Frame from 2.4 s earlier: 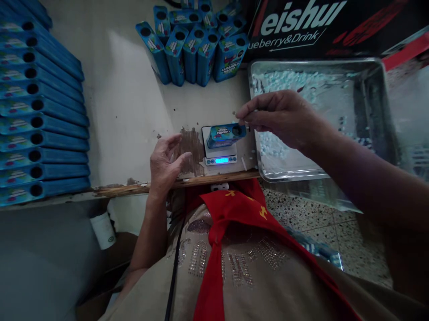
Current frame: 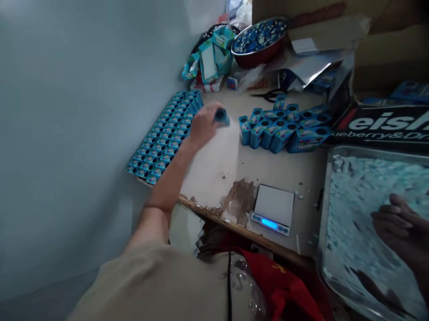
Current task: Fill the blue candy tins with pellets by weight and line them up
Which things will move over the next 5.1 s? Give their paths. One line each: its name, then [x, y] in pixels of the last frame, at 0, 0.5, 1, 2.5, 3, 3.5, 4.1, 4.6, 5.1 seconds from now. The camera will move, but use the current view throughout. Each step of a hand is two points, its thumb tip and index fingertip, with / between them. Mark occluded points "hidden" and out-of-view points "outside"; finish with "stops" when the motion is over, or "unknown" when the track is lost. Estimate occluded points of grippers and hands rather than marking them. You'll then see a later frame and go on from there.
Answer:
blue candy tin: [221, 117] [215, 115] [208, 114] hidden hidden hidden hidden hidden hidden
blue candy tin: [245, 130] [245, 130] hidden [280, 198] [280, 198] [277, 193] [328, 206] [346, 192] [276, 195]

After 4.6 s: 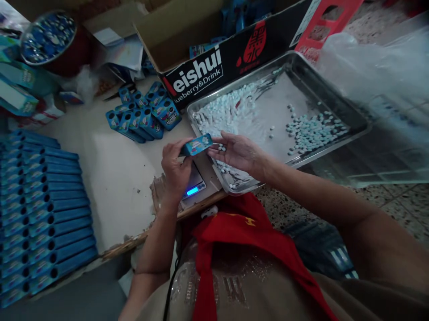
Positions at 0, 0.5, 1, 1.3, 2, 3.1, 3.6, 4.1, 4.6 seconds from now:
blue candy tin: [197, 146] [176, 180] [180, 179] [180, 179] [180, 179] [179, 180] [85, 150] [53, 157] hidden
blue candy tin: [151, 124] [151, 124] [151, 124] [151, 124] [151, 124] [151, 124] [151, 124] [151, 124] [151, 147]
left hand: [195, 150]/[191, 141] [183, 185]/[169, 175] [134, 202]/[117, 197] [133, 202]/[121, 201] [164, 201]/[140, 189] [190, 188]/[166, 171] [95, 155]/[76, 143] [52, 131]/[43, 147] [95, 164]/[76, 158]

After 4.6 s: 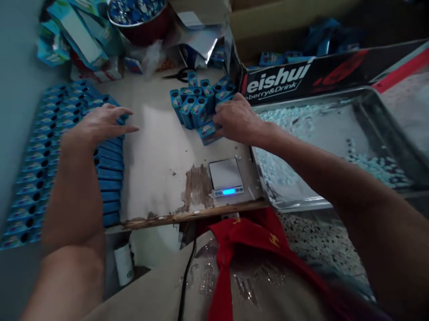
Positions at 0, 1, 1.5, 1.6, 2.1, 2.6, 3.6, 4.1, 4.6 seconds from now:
blue candy tin: [210, 132] [228, 169] stops
left hand: [146, 130]/[128, 118] [176, 177]/[169, 170] [185, 176]/[177, 169] [182, 173]/[173, 167] [184, 174]/[176, 164] [185, 174]/[173, 163] [187, 176]/[177, 163] [194, 178]/[182, 167] [194, 179]/[185, 169]
right hand: [206, 130]/[220, 130] [272, 193]/[266, 161] [259, 146]/[260, 140] [287, 116]/[291, 111] [311, 95]/[313, 95] [252, 118]/[250, 119] [255, 148]/[254, 146] [294, 127]/[280, 132] unknown

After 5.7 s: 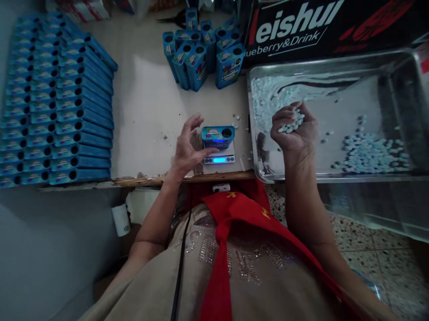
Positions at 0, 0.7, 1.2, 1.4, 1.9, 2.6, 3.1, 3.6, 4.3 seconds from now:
blue candy tin: [218, 136] [258, 109] [286, 110] [287, 110] [219, 124] [216, 133] stops
handful of pale blue pellets: [292, 121] [313, 85] [336, 92] [338, 93] [310, 124] [297, 118] [292, 127] [293, 126] [275, 117]
left hand: [218, 152]/[199, 115] [265, 121]/[254, 103] [290, 122]/[288, 103] [288, 122]/[283, 104] [228, 133]/[214, 121] [182, 136]/[171, 124] [212, 133]/[205, 127] [211, 132]/[212, 129] [225, 141]/[216, 121]
right hand: [299, 97]/[299, 109] [334, 43]/[323, 63] [391, 27]/[355, 69] [388, 36]/[353, 76] [311, 112]/[320, 111] [299, 101]/[305, 98] [284, 115]/[288, 115] [281, 120]/[286, 117] [267, 95]/[273, 105]

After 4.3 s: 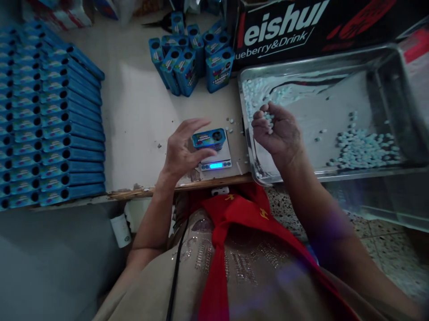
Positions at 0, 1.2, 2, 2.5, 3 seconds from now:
blue candy tin: [208, 140] [218, 134] [216, 143] stops
handful of pale blue pellets: [268, 121] [285, 107] [265, 132] [259, 135] [230, 127]
left hand: [221, 148]/[210, 129] [226, 143]/[214, 129] [169, 150]/[158, 145] [185, 152]/[171, 138] [189, 155]/[178, 142]
right hand: [259, 100]/[265, 110] [287, 86]/[296, 94] [256, 118]/[264, 121] [245, 127]/[252, 126] [215, 140]/[221, 140]

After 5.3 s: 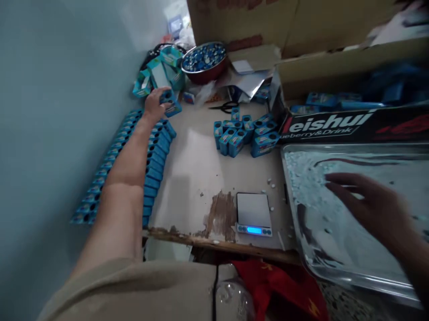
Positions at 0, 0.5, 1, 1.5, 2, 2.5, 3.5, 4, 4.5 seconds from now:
blue candy tin: [170, 103] [165, 123] hidden hidden hidden hidden hidden hidden hidden
blue candy tin: [237, 143] [235, 140] [248, 189] [259, 202] stops
handful of pale blue pellets: hidden hidden hidden hidden hidden hidden [332, 161] [332, 169] [351, 175]
left hand: [178, 102]/[171, 97] [172, 113]/[169, 115] [192, 140]/[192, 133] [202, 190]/[204, 184] [204, 204]/[202, 200] [204, 205]/[201, 204] [206, 207]/[205, 204] stops
right hand: [317, 182]/[314, 178] [247, 137]/[242, 145] [256, 185]/[261, 192] [345, 204]/[350, 195] [324, 218]/[333, 181] [282, 191]/[284, 159] [325, 148]/[330, 151] [333, 152]/[339, 154] [342, 164]/[346, 164]

